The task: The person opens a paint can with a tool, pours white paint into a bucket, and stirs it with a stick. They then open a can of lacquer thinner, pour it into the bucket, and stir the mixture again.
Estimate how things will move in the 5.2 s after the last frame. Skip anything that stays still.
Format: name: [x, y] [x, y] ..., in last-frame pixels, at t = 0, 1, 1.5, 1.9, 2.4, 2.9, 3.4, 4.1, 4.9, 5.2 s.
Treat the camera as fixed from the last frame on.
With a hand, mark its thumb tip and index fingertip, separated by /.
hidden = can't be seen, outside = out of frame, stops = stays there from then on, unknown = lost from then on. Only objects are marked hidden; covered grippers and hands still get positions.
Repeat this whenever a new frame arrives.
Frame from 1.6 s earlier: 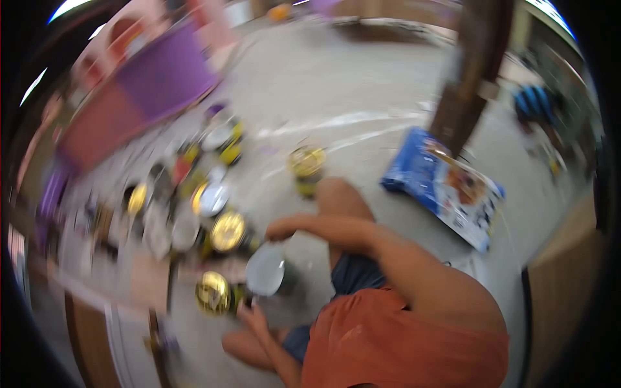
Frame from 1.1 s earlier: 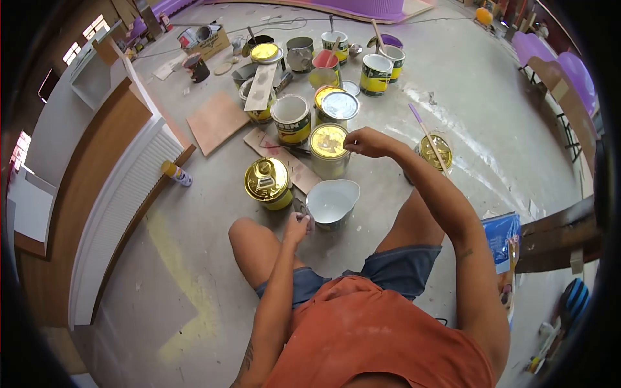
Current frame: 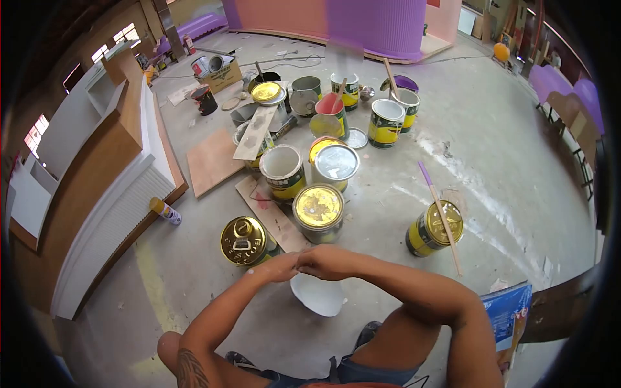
green and yellow lacquer thinner can with gold spouted top: [247, 242] [242, 250] [225, 268] [208, 259] [324, 312] [372, 312] [368, 305] [371, 312] stops
left hand: [302, 272]/[311, 257] [248, 286]/[255, 283] [232, 298]/[235, 298] [211, 297]/[214, 290] [307, 343]/[307, 321] [351, 333]/[362, 325] [357, 328]/[378, 321] [364, 334]/[392, 324] [367, 334]/[396, 325] [366, 333]/[397, 325]
right hand: [303, 270]/[302, 269] [224, 243]/[234, 241] [200, 253]/[199, 259] [167, 247]/[173, 246] [267, 315]/[297, 285] [349, 315]/[356, 303] [338, 308]/[344, 300] [332, 314]/[338, 308] [321, 312]/[330, 308] [315, 310]/[327, 304]

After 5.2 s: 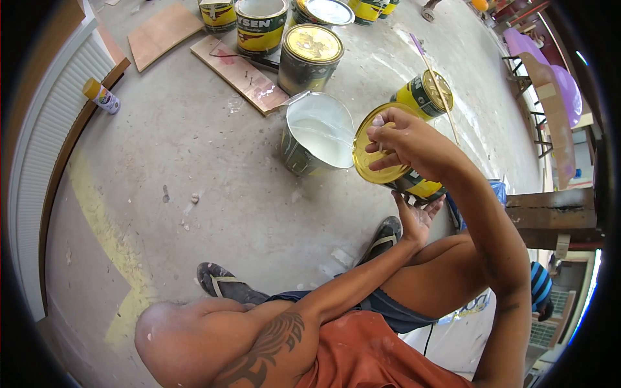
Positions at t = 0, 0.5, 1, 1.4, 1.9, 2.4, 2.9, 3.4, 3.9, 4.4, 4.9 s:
green and yellow lacquer thinner can with gold spouted top: [401, 155] [401, 153] [401, 151] [405, 142] [401, 134] [400, 132] [385, 126] [383, 122] [377, 120] [368, 116] [377, 117]
left hand: [393, 190]/[416, 184] [395, 188]/[423, 185] [397, 184]/[427, 185] [402, 184]/[430, 183] [404, 176]/[434, 173] [402, 175]/[441, 168] [395, 164]/[429, 154] [393, 162]/[431, 150] [389, 163]/[430, 150] [379, 167]/[425, 143] [403, 163]/[437, 161]
right hand: [370, 128]/[371, 130] [363, 128]/[367, 130] [357, 129]/[362, 131] [333, 132]/[348, 137] [312, 131]/[330, 134] [307, 129]/[325, 133] [283, 132]/[303, 135] [280, 128]/[299, 133] [278, 130]/[293, 136] [275, 130]/[289, 134] [268, 130]/[282, 132]

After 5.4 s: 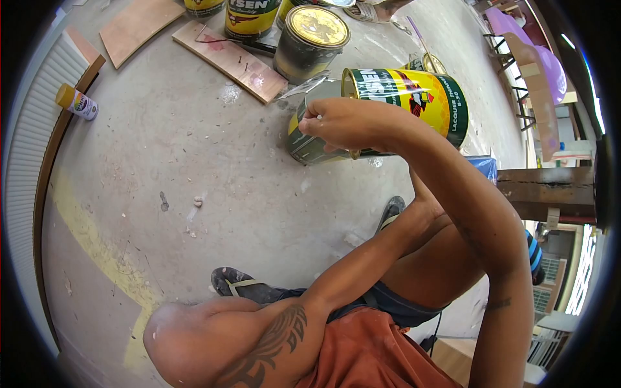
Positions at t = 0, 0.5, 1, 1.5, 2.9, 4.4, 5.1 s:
green and yellow lacquer thinner can with gold spouted top: [406, 110] [404, 106] [394, 106] [392, 105] [395, 104] [398, 105] [407, 108]
left hand: [428, 155]/[450, 147] [414, 147]/[451, 141] [406, 146]/[442, 132] [405, 148]/[441, 135] [406, 147]/[437, 134] [402, 147]/[433, 136] [408, 143]/[446, 129]
right hand: [302, 130]/[310, 128] [301, 127]/[308, 129] [294, 110]/[302, 121] [298, 109]/[305, 122] [297, 113]/[309, 123] [306, 103]/[319, 114] [329, 96]/[345, 110]

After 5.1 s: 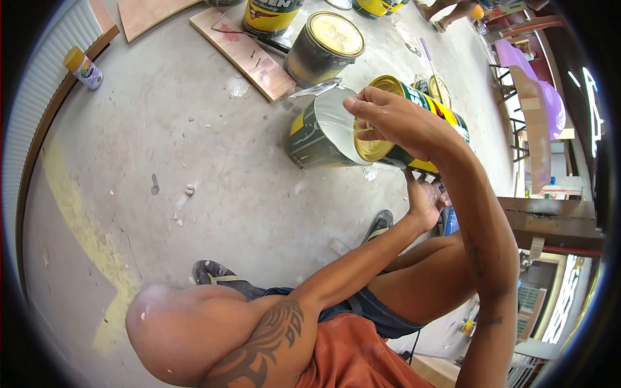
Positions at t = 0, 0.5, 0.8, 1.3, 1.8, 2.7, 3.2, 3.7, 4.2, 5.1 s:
green and yellow lacquer thinner can with gold spouted top: [412, 124] [413, 134] [411, 139] [418, 135] [394, 96] stops
wooden stir stick with purple end: [436, 81] [436, 81] [436, 81] [436, 81] [436, 81] [439, 92] [475, 94] [387, 89] [371, 97] [378, 102]
left hand: [407, 158]/[446, 149] [400, 169]/[423, 171] [391, 176]/[404, 175] [401, 188]/[390, 182] [413, 185]/[413, 185] [158, 46]/[138, 38] [122, 101]/[115, 123] [136, 103]/[132, 118] [158, 85]/[152, 98] [134, 93]/[129, 105]
right hand: [346, 101]/[356, 117] [401, 97]/[393, 111] [439, 102]/[429, 108] [445, 103]/[436, 108] [400, 69]/[393, 77] [437, 95]/[442, 93] [470, 92]/[460, 91] [367, 105]/[358, 99] [360, 115]/[354, 110] [367, 136]/[355, 131]

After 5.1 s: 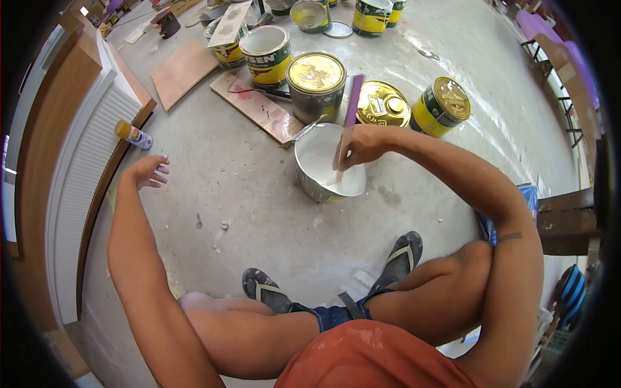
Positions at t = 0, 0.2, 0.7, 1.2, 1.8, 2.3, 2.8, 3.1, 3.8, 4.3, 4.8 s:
wooden stir stick with purple end: [347, 131] [339, 129] [343, 131] [344, 133] [342, 134] [344, 134] [348, 137] [332, 130] [350, 134] [349, 140] [349, 140]
right hand: [343, 167]/[333, 164] [342, 146]/[341, 144] [349, 160]/[343, 159] [342, 172]/[336, 172] [342, 171]/[337, 170] [332, 168]/[324, 165] [331, 165]/[323, 162] [344, 147]/[341, 145] [329, 161]/[321, 158] stops

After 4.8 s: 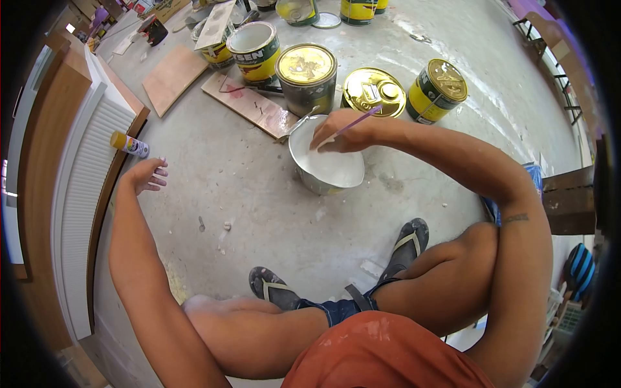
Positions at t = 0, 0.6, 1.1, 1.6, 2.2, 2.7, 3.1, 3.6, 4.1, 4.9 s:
wooden stir stick with purple end: [343, 130] [350, 131] [346, 127] [348, 133] [347, 131] [343, 129] [343, 133] [342, 132] [343, 130] [334, 118]
right hand: [325, 150]/[316, 148] [334, 159]/[323, 161] [329, 150]/[321, 150] [330, 151]/[321, 150] [332, 158]/[325, 158] [328, 155]/[320, 154] [331, 147]/[323, 146] [328, 146]/[319, 143] [327, 145]/[319, 143] [342, 153]/[334, 155]

